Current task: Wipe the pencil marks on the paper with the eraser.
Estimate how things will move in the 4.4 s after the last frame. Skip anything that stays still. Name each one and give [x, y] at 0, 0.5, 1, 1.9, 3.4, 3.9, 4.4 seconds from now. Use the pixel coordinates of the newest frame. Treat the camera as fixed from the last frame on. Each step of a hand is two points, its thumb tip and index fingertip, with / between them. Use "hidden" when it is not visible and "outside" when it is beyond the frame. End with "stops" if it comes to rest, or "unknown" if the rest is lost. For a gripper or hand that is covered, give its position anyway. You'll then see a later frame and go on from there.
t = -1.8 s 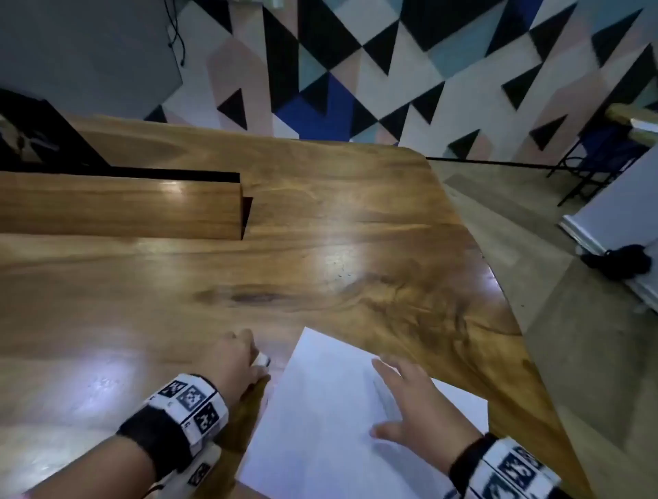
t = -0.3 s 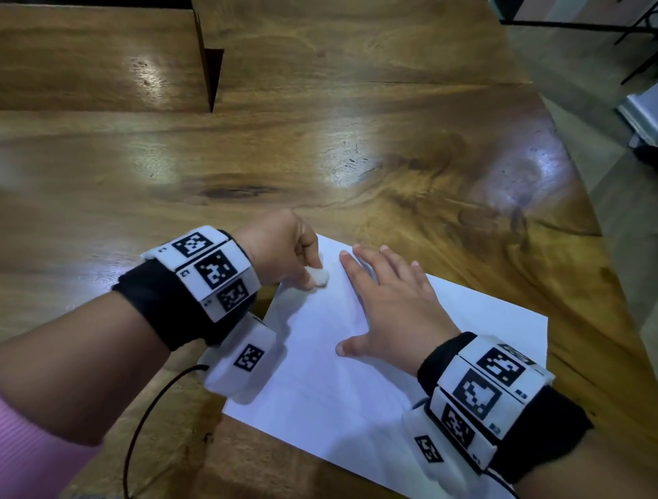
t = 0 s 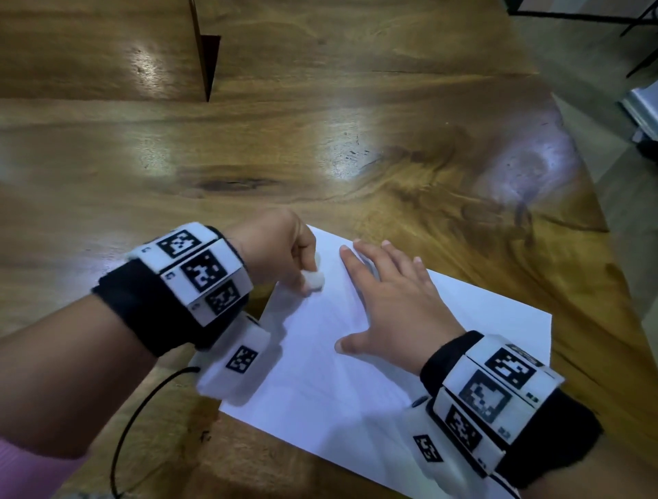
small white eraser: [314, 280] [316, 257] [317, 246] [306, 259] [315, 262] [323, 252] [338, 254]
left hand: [319, 292]/[309, 277] [317, 271]/[313, 258] [319, 255]/[319, 243] [303, 266]/[305, 252] [314, 272]/[318, 258] [327, 259]/[325, 248] [341, 261]/[337, 252]
right hand: [328, 338]/[342, 236] [328, 340]/[341, 237] [326, 344]/[340, 238] [321, 354]/[333, 242] [323, 352]/[330, 243] [344, 356]/[348, 248] [342, 355]/[346, 246]

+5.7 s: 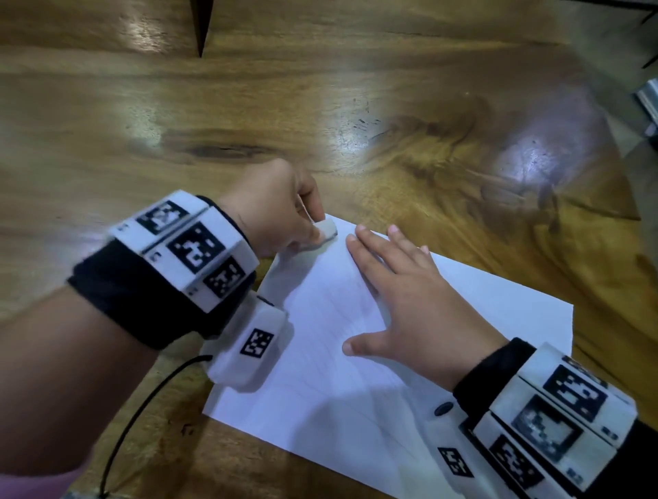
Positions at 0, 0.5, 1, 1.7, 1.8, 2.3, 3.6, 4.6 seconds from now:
small white eraser: [325, 229] [314, 213] [319, 238] [333, 243] [335, 244] [307, 307] [302, 259] [278, 332]
left hand: [324, 237]/[323, 224] [320, 222]/[314, 209] [323, 245]/[318, 236] [340, 253]/[333, 244] [340, 248]/[335, 242] [316, 312]/[306, 301] [309, 262]/[304, 258] [296, 330]/[276, 326]
right hand: [333, 343]/[342, 224] [335, 346]/[346, 220] [333, 346]/[346, 220] [332, 347]/[348, 220] [334, 346]/[346, 221] [333, 347]/[346, 222] [335, 348]/[341, 226] [333, 349]/[316, 248]

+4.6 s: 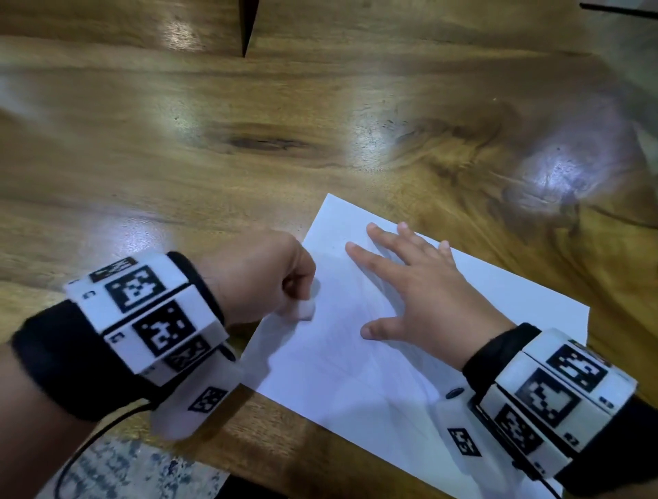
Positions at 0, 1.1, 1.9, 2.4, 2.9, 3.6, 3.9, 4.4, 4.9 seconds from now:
small white eraser: [303, 309] [295, 309] [333, 294] [370, 230] [374, 255] [373, 254] [386, 239] [384, 265] [386, 234]
left hand: [319, 309]/[302, 303] [309, 311]/[287, 307] [343, 293]/[331, 289] [367, 231]/[371, 226] [376, 250]/[375, 247] [382, 252]/[376, 245] [390, 237]/[386, 234] [390, 259]/[388, 255] [386, 233]/[386, 229]
right hand: [352, 330]/[341, 235] [355, 328]/[343, 236] [353, 327]/[361, 222] [384, 336]/[398, 227] stops

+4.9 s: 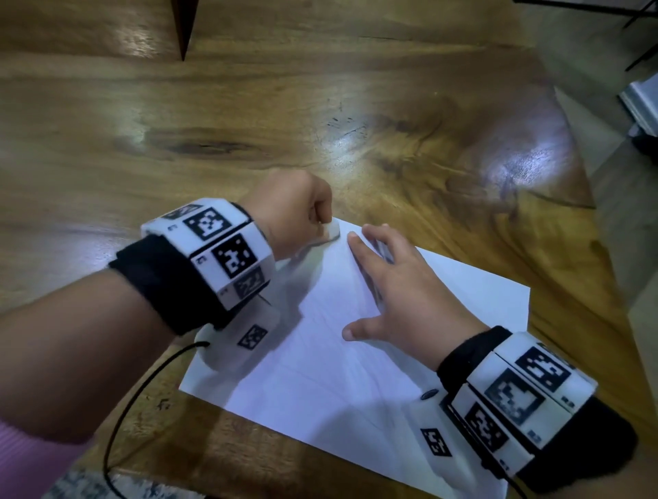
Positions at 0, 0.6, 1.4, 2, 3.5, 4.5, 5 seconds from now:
small white eraser: [331, 230] [334, 272] [340, 262] [341, 279] [317, 322] [296, 293] [312, 342]
left hand: [330, 230]/[331, 225] [340, 264]/[334, 261] [346, 259]/[343, 254] [337, 265]/[342, 266] [317, 306]/[317, 308] [303, 286]/[289, 287] [315, 329]/[306, 330]
right hand: [333, 333]/[343, 227] [334, 331]/[344, 225] [353, 337]/[352, 229] [353, 336]/[351, 229] [342, 346]/[339, 234] stops

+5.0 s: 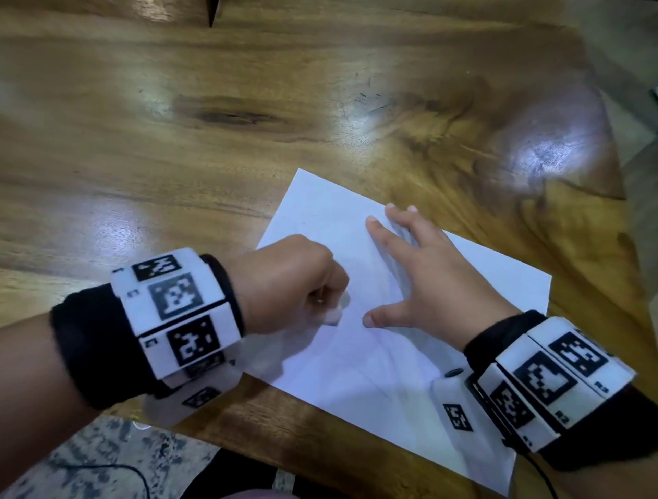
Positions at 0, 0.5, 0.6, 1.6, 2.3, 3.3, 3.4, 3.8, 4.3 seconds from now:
small white eraser: [331, 315] [343, 284] [342, 247] [301, 308] [292, 287] [279, 292] [290, 279] [290, 281] [291, 307]
left hand: [335, 303]/[326, 302] [346, 272]/[339, 274] [354, 241]/[342, 237] [299, 308]/[301, 300] [296, 283]/[288, 282] [281, 292]/[282, 290] [292, 278]/[293, 274] [302, 286]/[284, 283] [298, 309]/[287, 308]
right hand: [357, 323]/[361, 212] [357, 323]/[361, 212] [357, 324]/[362, 211] [356, 322]/[347, 217] [349, 323]/[340, 219] stops

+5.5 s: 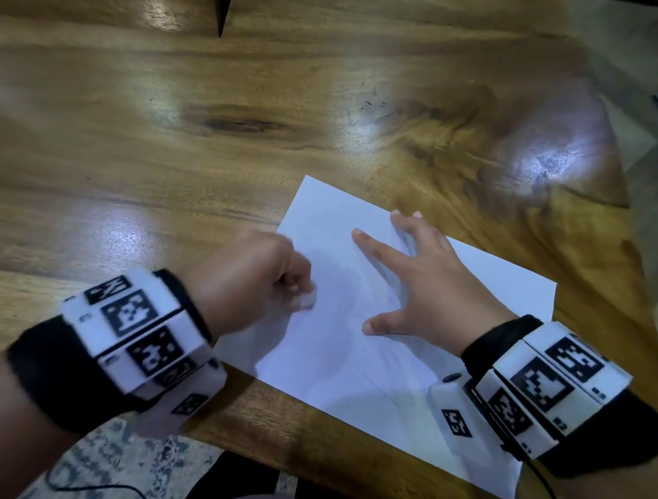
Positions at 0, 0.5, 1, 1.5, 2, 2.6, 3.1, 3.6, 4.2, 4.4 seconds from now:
small white eraser: [303, 299] [328, 274] [327, 326] [330, 348] [338, 342] [327, 332] [310, 310] [337, 323] [341, 374] [347, 342]
left hand: [310, 309]/[295, 308] [340, 271]/[330, 267] [338, 325]/[316, 321] [336, 351]/[326, 349] [339, 336]/[340, 338] [333, 333]/[318, 337] [322, 310]/[325, 297] [354, 322]/[342, 316] [341, 376]/[339, 380] [356, 341]/[333, 343]

